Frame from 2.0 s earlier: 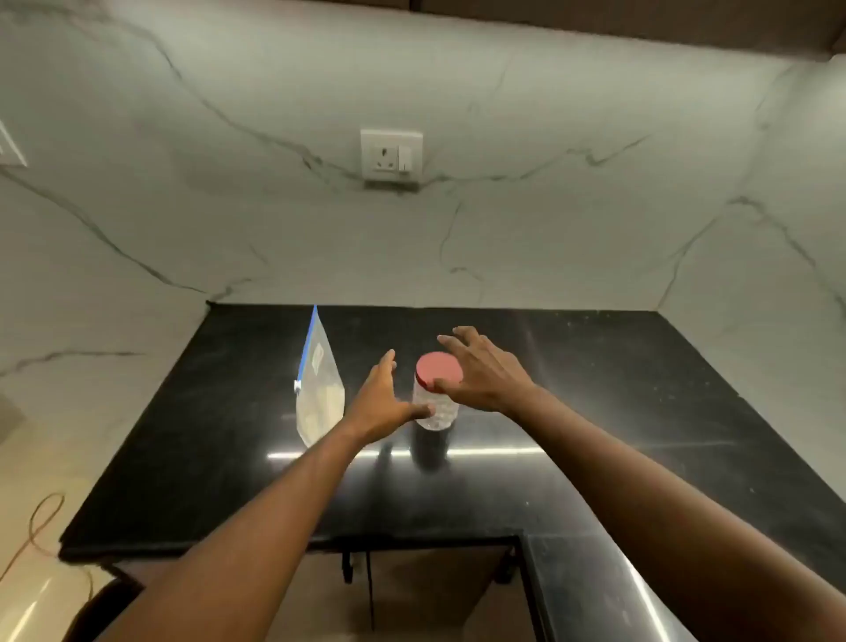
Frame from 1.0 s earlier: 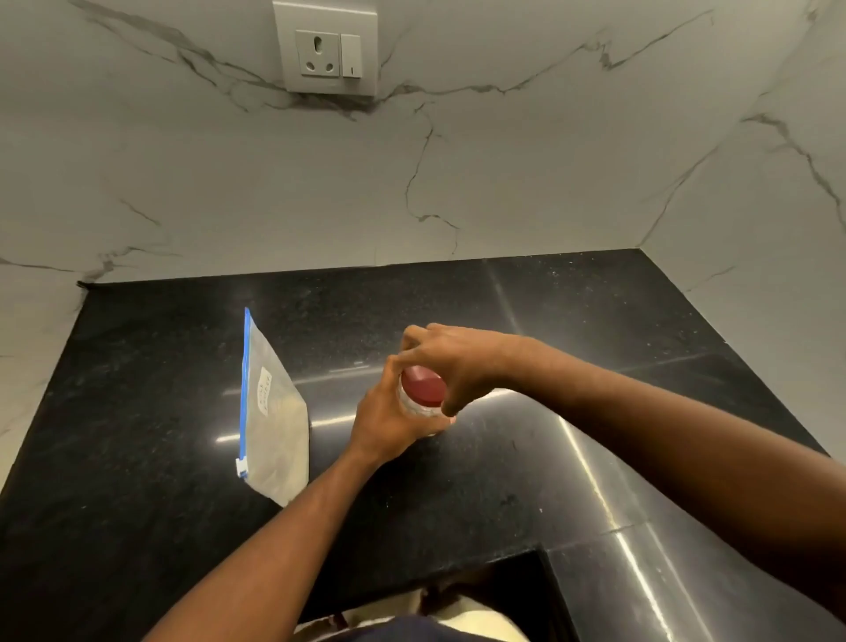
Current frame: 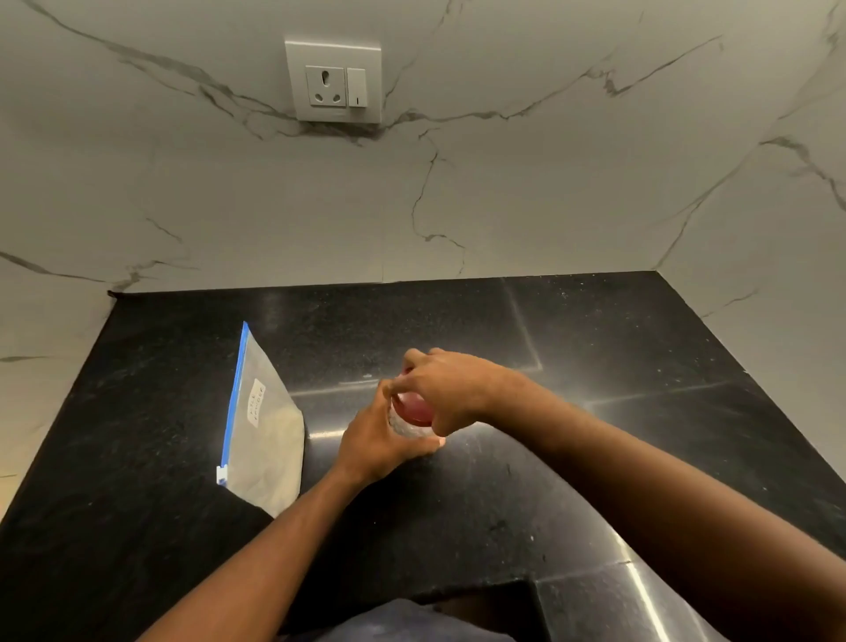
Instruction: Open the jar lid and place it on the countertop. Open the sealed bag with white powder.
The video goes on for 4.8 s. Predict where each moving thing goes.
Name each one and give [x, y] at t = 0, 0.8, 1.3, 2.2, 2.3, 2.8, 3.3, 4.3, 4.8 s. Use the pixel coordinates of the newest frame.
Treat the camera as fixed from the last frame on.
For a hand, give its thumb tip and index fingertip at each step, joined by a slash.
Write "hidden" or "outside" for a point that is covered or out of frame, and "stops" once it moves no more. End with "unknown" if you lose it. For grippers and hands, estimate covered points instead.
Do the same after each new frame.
red jar lid: [415, 406] [471, 341] [492, 392] [489, 399] stops
clear zip bag with blue seal: [262, 426] [262, 426] [262, 426] [266, 446] [267, 448] [270, 452] [274, 431] [272, 440] [271, 439]
left hand: [448, 445]/[412, 384] [449, 440]/[410, 389] [458, 442]/[402, 378] [227, 504]/[205, 484] [228, 499]/[209, 480] [225, 485]/[216, 482] [220, 478]/[218, 477] [241, 391]/[252, 398] [250, 409]/[256, 398]
right hand: [429, 430]/[387, 389] [453, 366]/[478, 323] [474, 412]/[498, 396] [233, 469]/[184, 473] [226, 469]/[181, 474] [231, 452]/[184, 458] [267, 384]/[233, 381] [251, 379]/[250, 392] [256, 385]/[243, 400]

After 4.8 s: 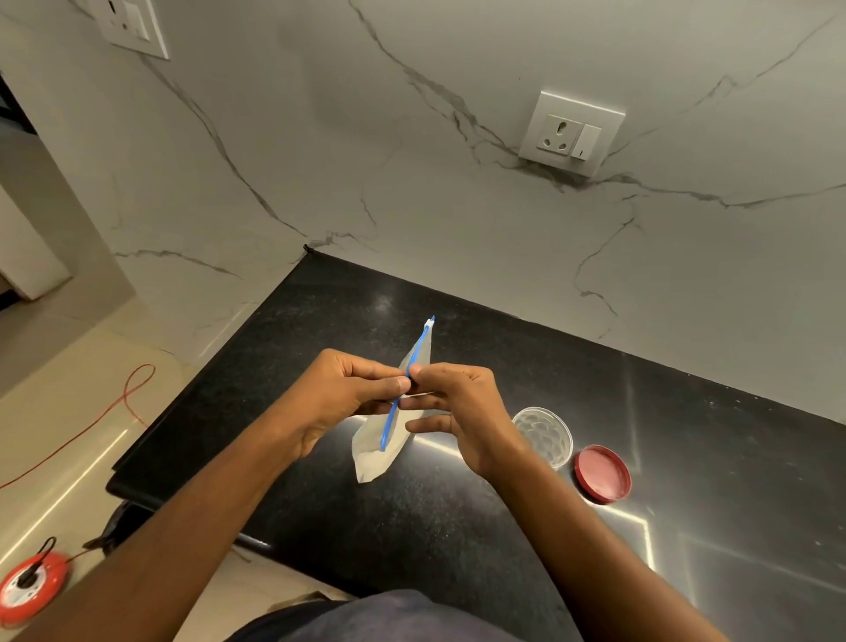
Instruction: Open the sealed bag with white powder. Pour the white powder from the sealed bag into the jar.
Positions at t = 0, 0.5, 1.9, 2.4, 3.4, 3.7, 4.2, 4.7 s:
clear zip bag with blue seal: [393, 414] [390, 415] [397, 418] [417, 378] [658, 396] [655, 423] [649, 433] [648, 424]
left hand: [405, 382]/[414, 375] [401, 390]/[411, 385] [438, 360]/[416, 386] [458, 316]/[448, 336] [694, 321]/[699, 345] [626, 365]/[631, 378] [601, 389]/[604, 390] [580, 384]/[581, 381]
right hand: [415, 364]/[401, 372] [416, 376]/[403, 382] [434, 380]/[437, 390] [491, 381]/[482, 374] [787, 437]/[760, 429] [817, 439]/[840, 449] [782, 441]/[804, 438] [801, 425]/[838, 426]

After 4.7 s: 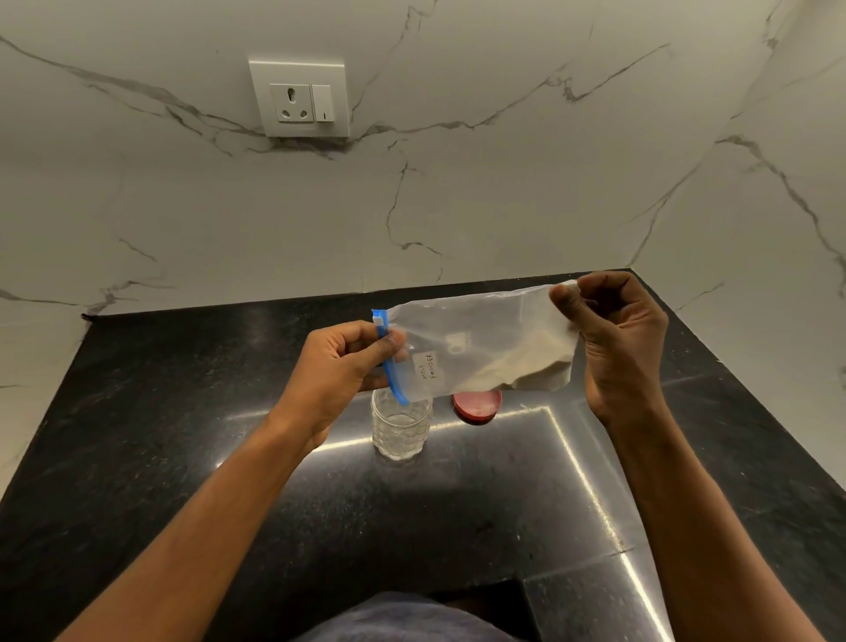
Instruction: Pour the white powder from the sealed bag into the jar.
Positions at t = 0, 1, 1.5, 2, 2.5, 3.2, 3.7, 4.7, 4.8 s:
clear zip bag with blue seal: [477, 343] [461, 344] [462, 343] [459, 346] [460, 357] [461, 353] [444, 357] [441, 348] [439, 345]
left hand: [395, 341]/[400, 336] [370, 344]/[375, 336] [371, 344]/[377, 337] [375, 351]/[380, 342] [458, 341]/[435, 270] [495, 318]/[495, 309] [383, 368]/[363, 344] [367, 359]/[348, 330] [366, 359]/[348, 329]
right hand: [557, 296]/[579, 285] [528, 287]/[540, 273] [522, 288]/[536, 275] [510, 282]/[529, 270] [512, 296]/[525, 285] [507, 341]/[513, 333] [497, 334]/[505, 332] [497, 321]/[496, 319] [498, 320]/[494, 318]

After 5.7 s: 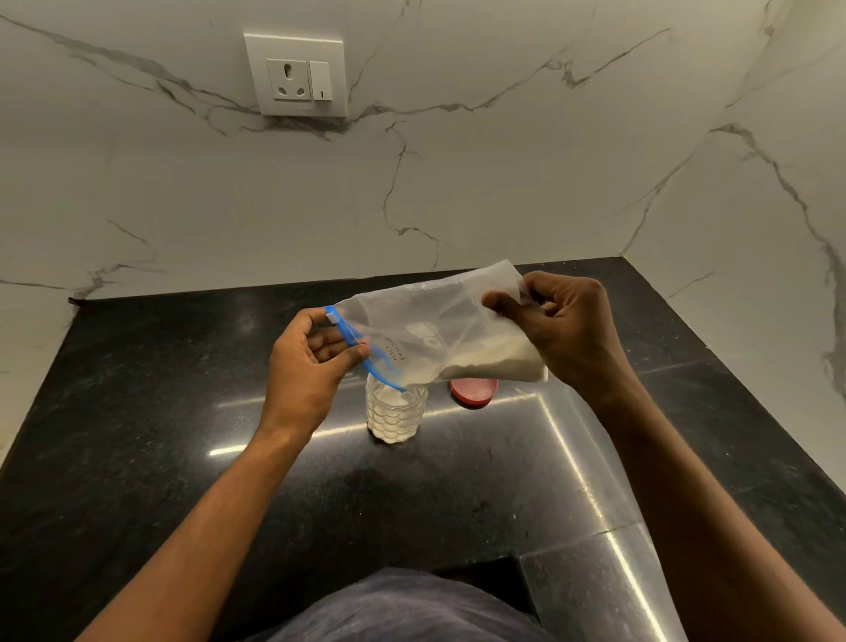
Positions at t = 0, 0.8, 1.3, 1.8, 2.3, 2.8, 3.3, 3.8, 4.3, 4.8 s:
clear zip bag with blue seal: [440, 328] [435, 326] [432, 324] [432, 328] [430, 329] [425, 329] [425, 332] [421, 344] [418, 338] [408, 315]
left hand: [365, 347]/[346, 315] [366, 348]/[346, 318] [365, 348]/[344, 319] [364, 350]/[344, 319] [358, 343]/[341, 309] [355, 345]/[338, 305] [364, 346]/[338, 302] [353, 338]/[345, 321] [346, 336]/[339, 322] [346, 359]/[304, 305]
right hand: [493, 292]/[504, 305] [479, 280]/[489, 298] [480, 281]/[488, 290] [476, 278]/[491, 290] [458, 273]/[474, 297] [448, 276]/[475, 304] [445, 280]/[469, 302] [461, 327]/[469, 319] [489, 345]/[490, 348] [483, 292]/[479, 292]

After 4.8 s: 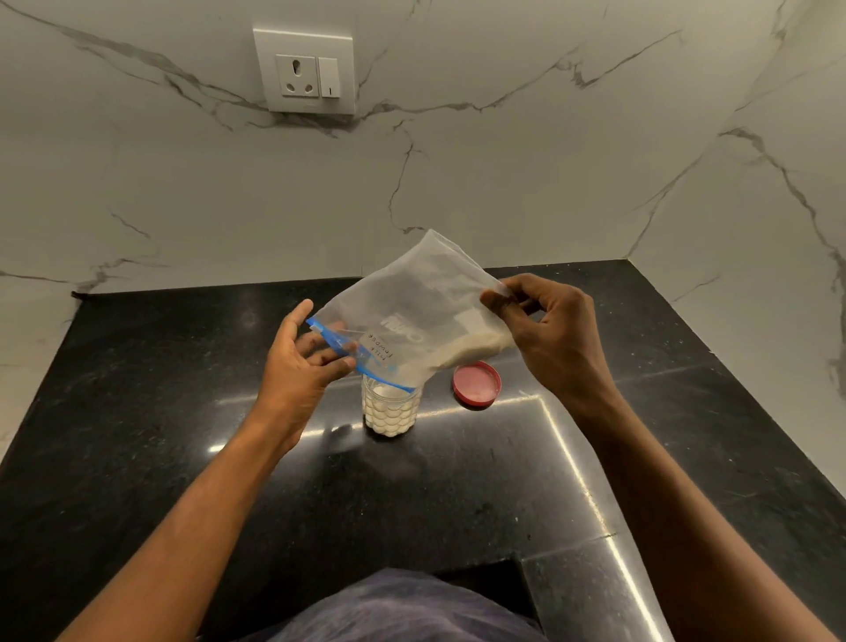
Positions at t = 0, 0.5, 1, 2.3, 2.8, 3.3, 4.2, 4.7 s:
clear zip bag with blue seal: [414, 315] [410, 316] [405, 312] [397, 301] [404, 306] [410, 312] [419, 330] [411, 327]
right hand: [491, 294]/[487, 294] [483, 297]/[474, 300] [469, 277]/[464, 256] [489, 306]/[491, 297] [483, 314]/[478, 303] [472, 315]/[484, 315] [450, 270]/[467, 273] [457, 279]/[460, 277]

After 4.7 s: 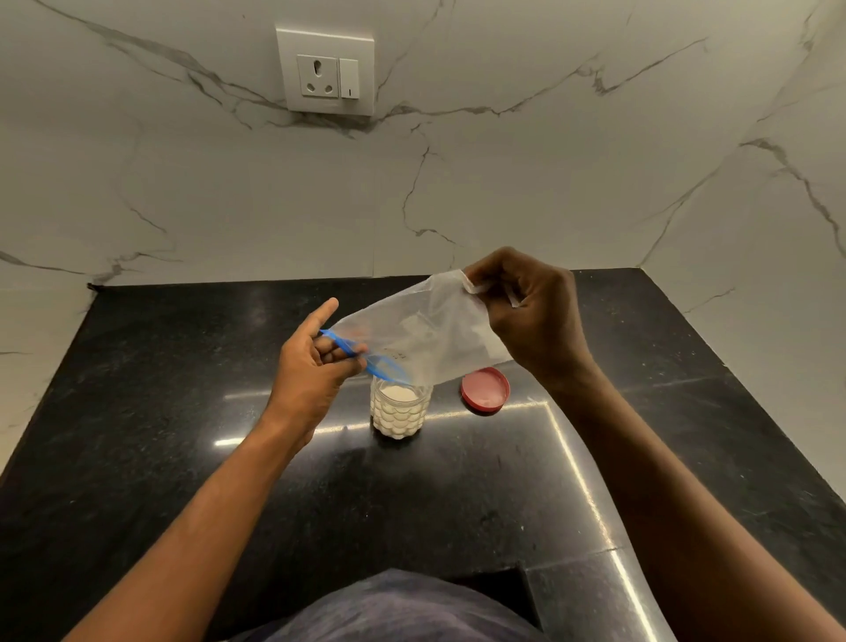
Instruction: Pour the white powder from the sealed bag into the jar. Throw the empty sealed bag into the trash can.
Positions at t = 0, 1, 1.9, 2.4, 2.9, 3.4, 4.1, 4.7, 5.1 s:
clear zip bag with blue seal: [423, 331] [431, 332] [411, 301] [407, 299] [422, 304] [412, 305] [409, 321] [424, 331] [374, 360]
left hand: [361, 358]/[330, 303] [365, 356]/[346, 312] [407, 227]/[403, 204] [400, 227]/[398, 221] [344, 248]/[352, 241] [382, 290]/[394, 282] [318, 341]/[353, 298] [393, 345]/[398, 336] [378, 381]/[400, 360]
right hand: [472, 284]/[475, 283] [473, 313]/[481, 317] [436, 218]/[432, 202] [448, 211]/[435, 211] [481, 191]/[469, 204] [468, 202]/[472, 208] [465, 329]/[445, 320] [418, 326]/[411, 313] [374, 371]/[390, 309]

